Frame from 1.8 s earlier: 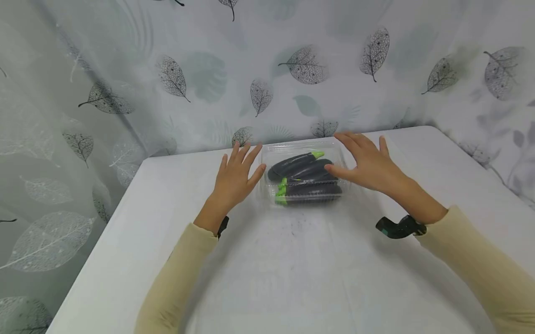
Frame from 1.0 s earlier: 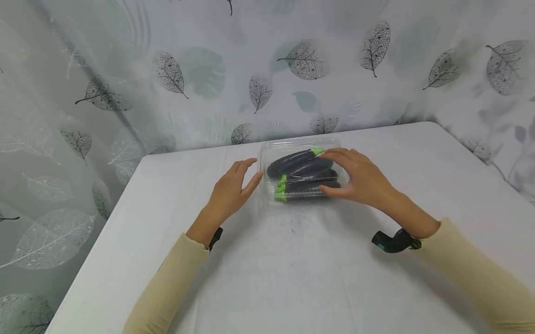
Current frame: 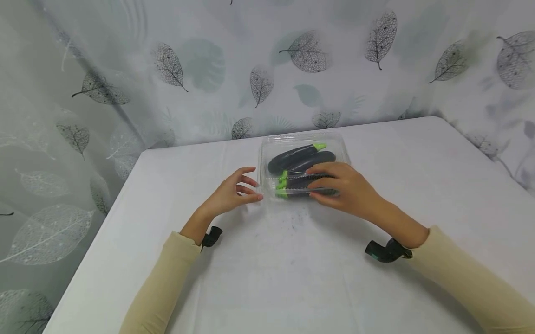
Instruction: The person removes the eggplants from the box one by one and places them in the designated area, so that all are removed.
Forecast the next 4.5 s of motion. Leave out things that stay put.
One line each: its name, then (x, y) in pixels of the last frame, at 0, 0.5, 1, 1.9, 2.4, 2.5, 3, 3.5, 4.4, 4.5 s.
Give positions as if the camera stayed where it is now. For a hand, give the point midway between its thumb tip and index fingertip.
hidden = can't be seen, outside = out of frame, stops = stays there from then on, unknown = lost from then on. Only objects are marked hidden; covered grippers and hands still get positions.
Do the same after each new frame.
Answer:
right hand: (314, 193) (309, 193) (307, 190) (310, 183) (311, 183) (311, 182) (312, 183) (308, 185) stops

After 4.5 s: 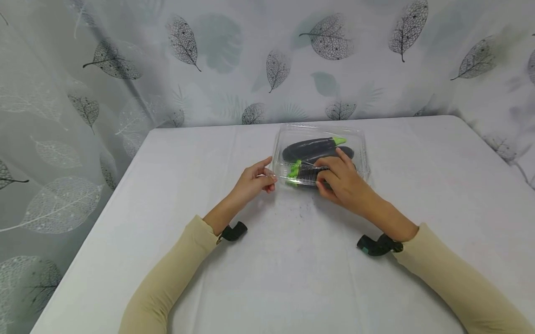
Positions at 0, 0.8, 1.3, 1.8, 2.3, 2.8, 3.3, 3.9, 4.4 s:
right hand: (322, 179) (325, 179) (331, 175) (348, 173) (354, 172) (359, 173) (363, 176) (366, 175) (367, 172)

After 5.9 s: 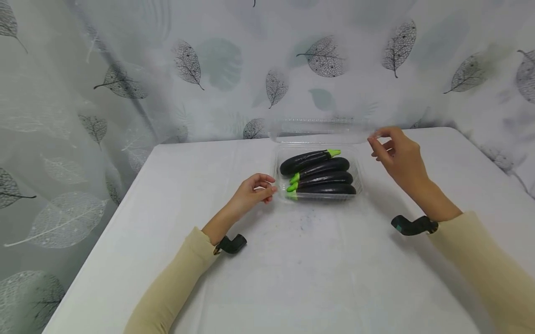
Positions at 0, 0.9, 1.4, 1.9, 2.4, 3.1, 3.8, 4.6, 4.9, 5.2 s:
right hand: (375, 140) (365, 142) (364, 145) (357, 144) (346, 150) (333, 173) (333, 189) stops

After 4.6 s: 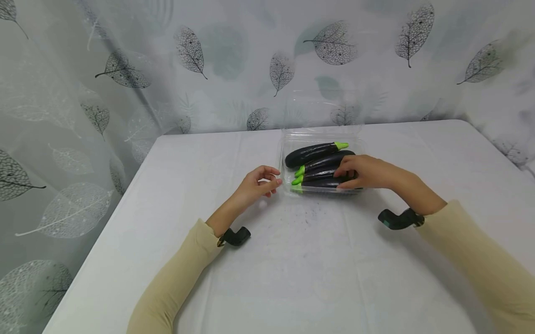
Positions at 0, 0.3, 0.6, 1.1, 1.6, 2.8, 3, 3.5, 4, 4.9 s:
dark purple eggplant with green stem: (329, 185) (329, 185) (329, 185) (329, 185) (329, 185) (328, 174) (330, 172) (334, 166) (344, 159) (373, 153)
right hand: (339, 185) (340, 185) (341, 185) (340, 184) (341, 183) (345, 173) (347, 171) (351, 166) (362, 161) (390, 154)

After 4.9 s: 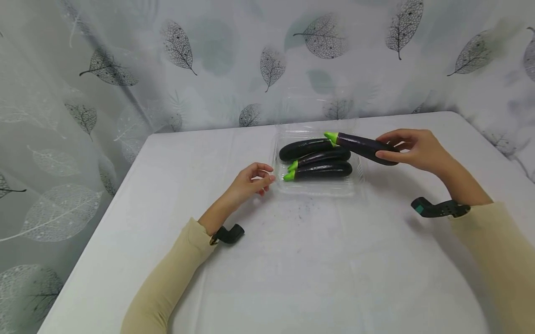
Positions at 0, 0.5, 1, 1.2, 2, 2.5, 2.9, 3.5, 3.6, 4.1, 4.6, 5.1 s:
dark purple eggplant with green stem: (364, 148) (379, 148) (392, 149) (397, 152) (398, 163) stops
right hand: (381, 148) (397, 148) (412, 151) (415, 153) (414, 162) (412, 162) (411, 161) (402, 158) (400, 158) (391, 157) (379, 157) (366, 162)

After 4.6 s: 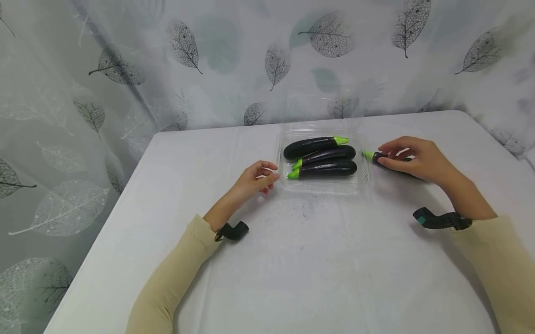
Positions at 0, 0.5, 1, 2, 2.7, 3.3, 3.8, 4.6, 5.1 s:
dark purple eggplant with green stem: (324, 168) (324, 168) (324, 168) (324, 170) (323, 166) (322, 161) (326, 159) (345, 153) (365, 149)
right hand: (384, 156) (371, 161) (352, 165) (336, 170) (334, 169) (336, 164) (341, 161) (360, 158) (379, 155)

